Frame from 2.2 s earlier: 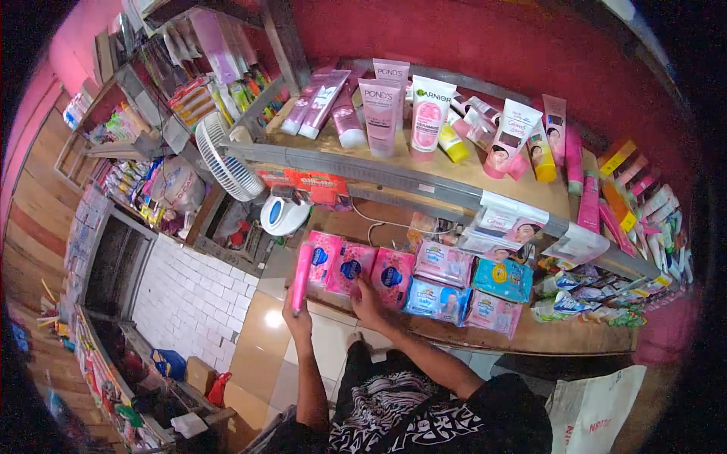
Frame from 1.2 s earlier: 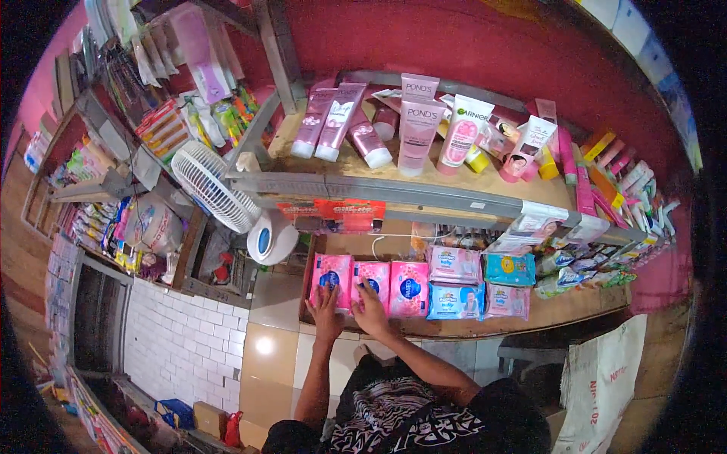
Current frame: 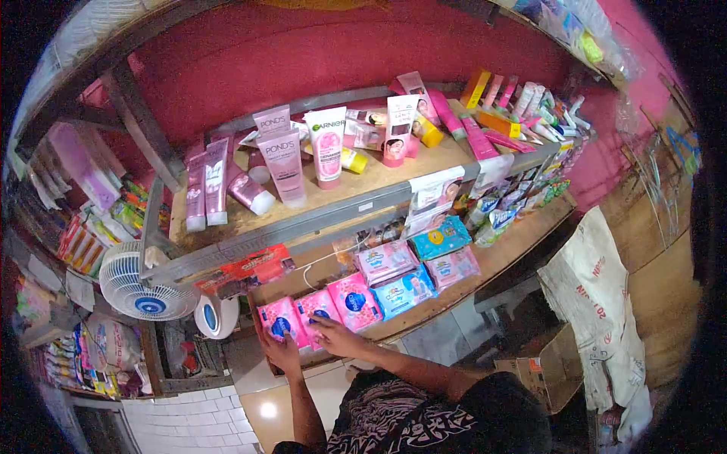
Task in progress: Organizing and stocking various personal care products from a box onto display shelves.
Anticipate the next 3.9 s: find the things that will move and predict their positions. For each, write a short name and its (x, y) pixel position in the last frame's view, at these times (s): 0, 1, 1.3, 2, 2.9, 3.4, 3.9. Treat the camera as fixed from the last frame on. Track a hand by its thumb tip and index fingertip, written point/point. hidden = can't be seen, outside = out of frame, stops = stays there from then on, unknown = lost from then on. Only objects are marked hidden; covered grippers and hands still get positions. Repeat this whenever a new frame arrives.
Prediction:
pink Pond's tube with white cap: (195, 191) (195, 191) (195, 191) (201, 186) (191, 191) (190, 180) (278, 182)
pink Pond's tube with white label: (216, 182) (216, 182) (216, 182) (219, 182) (205, 154) (304, 164) (470, 170)
left hand: (285, 332)/(264, 326) (257, 332)/(257, 326) (181, 285)/(182, 274) (202, 186)/(192, 191) (203, 202)/(197, 202) (199, 185)/(199, 190) (273, 205)/(272, 193)
right hand: (318, 339)/(310, 324) (299, 336)/(291, 328) (232, 245)/(234, 239) (217, 173)/(229, 143) (205, 140)/(215, 146) (313, 140)/(296, 155) (491, 158)/(471, 161)

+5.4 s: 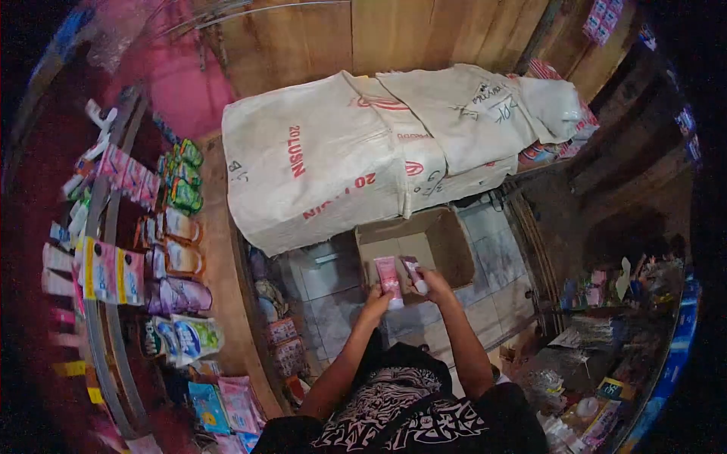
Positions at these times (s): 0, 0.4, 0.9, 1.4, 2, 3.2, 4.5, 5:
pink Pond's tube with white cap: (389, 280) (385, 273) (368, 268) (369, 270) (369, 274) (368, 262) stops
pink Pond's tube with white label: (413, 274) (408, 269) (391, 271) (389, 271) (380, 268) (378, 259) stops
left hand: (394, 289)/(393, 284) (392, 280)/(392, 275) (369, 273)/(369, 271) (373, 276)/(373, 274) (375, 276)/(376, 276) (379, 277)/(383, 270) outside unknown
right hand: (418, 267)/(411, 271) (408, 264)/(406, 271) (392, 275)/(393, 270) (390, 277)/(388, 272) (381, 272)/(381, 268) (391, 279)/(390, 273) outside unknown

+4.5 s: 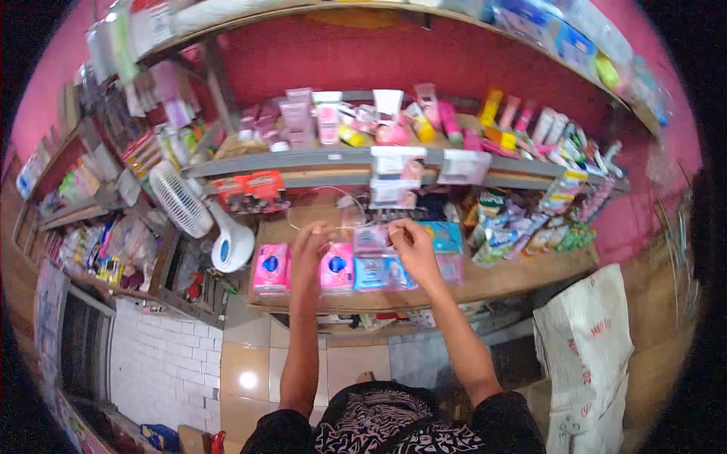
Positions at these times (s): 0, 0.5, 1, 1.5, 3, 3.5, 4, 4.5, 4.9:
pink Pond's tube with white cap: (271, 136) (271, 136) (271, 136) (266, 119) (273, 104) (420, 155) (534, 329) (508, 418) (499, 418)
pink Pond's tube with white cap: (249, 125) (249, 125) (249, 126) (249, 128) (232, 112) (379, 160) (522, 320) (508, 393) (498, 407)
left hand: (316, 229)/(324, 223) (229, 164)/(239, 161) (248, 119)/(244, 122) (243, 116)/(240, 123) (233, 123)/(243, 121) (374, 171)/(385, 168) (516, 330)/(518, 330) (509, 395)/(504, 398) (499, 409)/(494, 411)
right hand: (393, 230)/(390, 230) (306, 164)/(307, 167) (253, 109)/(252, 107) (263, 134)/(269, 134) (265, 99)/(273, 115) (416, 157)/(431, 157) (541, 336)/(537, 339) (514, 421)/(510, 415) (506, 423)/(500, 418)

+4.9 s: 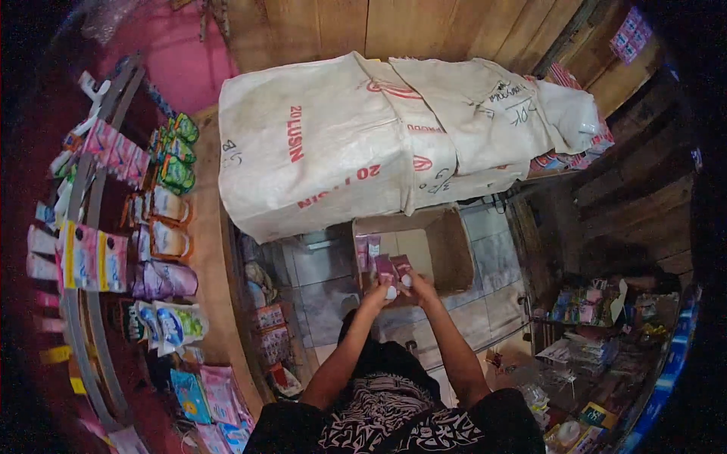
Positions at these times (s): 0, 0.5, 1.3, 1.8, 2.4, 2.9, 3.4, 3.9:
pink Pond's tube with white cap: (402, 270) (383, 257) (376, 271) (377, 265) (384, 258) (385, 253) hidden hidden
pink Pond's tube with white cap: (386, 276) (367, 263) (368, 266) (367, 265) (368, 261) (369, 257) hidden hidden
left hand: (389, 279)/(391, 280) (373, 267)/(374, 270) (368, 265)/(370, 269) (367, 268)/(369, 271) (366, 266)/(368, 270) (365, 262)/(365, 266) (373, 260)/(373, 258) (240, 392)/(244, 382)
right hand: (410, 267)/(403, 272) (388, 265)/(386, 266) (376, 273)/(377, 271) (375, 268)/(376, 262) (382, 271)/(384, 263) (382, 266)/(386, 266) (383, 244)/(382, 248) (259, 324)/(260, 323)

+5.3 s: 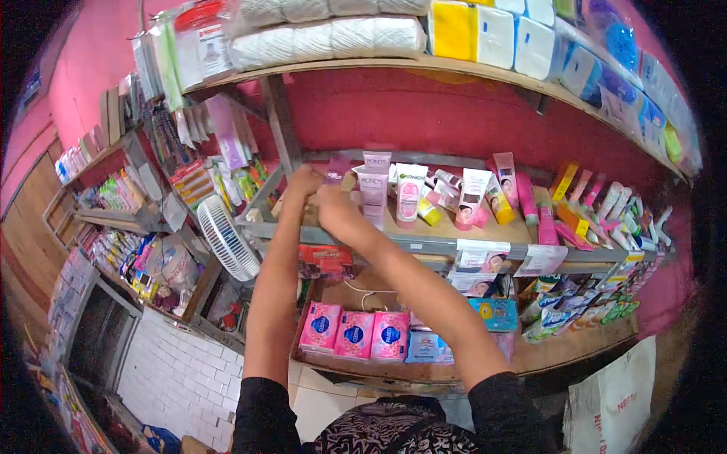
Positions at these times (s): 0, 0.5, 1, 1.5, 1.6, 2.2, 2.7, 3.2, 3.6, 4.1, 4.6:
pink Pond's tube with white cap: (334, 173) (337, 169) (318, 175) (315, 183) (316, 181) (300, 176) (287, 157) (502, 255) (576, 416) outside outside
pink Pond's tube with white cap: hidden hidden hidden hidden hidden (325, 189) (325, 165) (567, 273) (596, 434) outside outside
left hand: (324, 175)/(314, 173) (337, 190)/(325, 181) (320, 178)/(310, 177) (324, 185)/(320, 190) (322, 189)/(319, 191) (306, 184)/(304, 183) (290, 163)/(297, 163) (480, 258)/(487, 258) (567, 418)/(563, 418) outside outside
right hand: (323, 202)/(319, 199) (324, 196)/(328, 196) (340, 182)/(350, 180) (343, 195)/(356, 186) (341, 194)/(353, 187) (317, 178)/(321, 189) (324, 176)/(339, 172) (550, 294)/(560, 280) (581, 436)/(581, 433) outside outside

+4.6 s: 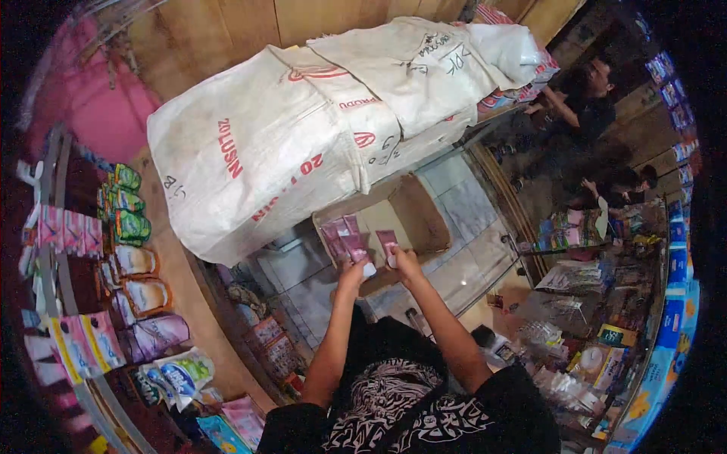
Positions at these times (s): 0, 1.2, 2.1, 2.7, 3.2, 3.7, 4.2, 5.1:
pink Pond's tube with white cap: (358, 253) (353, 251) (357, 238) (352, 235) (352, 235) hidden hidden hidden
pink Pond's tube with white cap: (389, 246) (366, 233) (366, 234) (364, 227) (364, 227) hidden hidden hidden
left hand: (365, 257)/(363, 254) (351, 262)/(350, 266) (350, 253)/(342, 250) (367, 256)/(360, 254) (361, 253)/(357, 251) (269, 340)/(271, 332) outside unknown
right hand: (391, 245)/(388, 249) (375, 245)/(374, 244) (368, 236)/(366, 235) (369, 254)/(367, 248) (357, 255)/(358, 255) (274, 290)/(275, 292) outside unknown

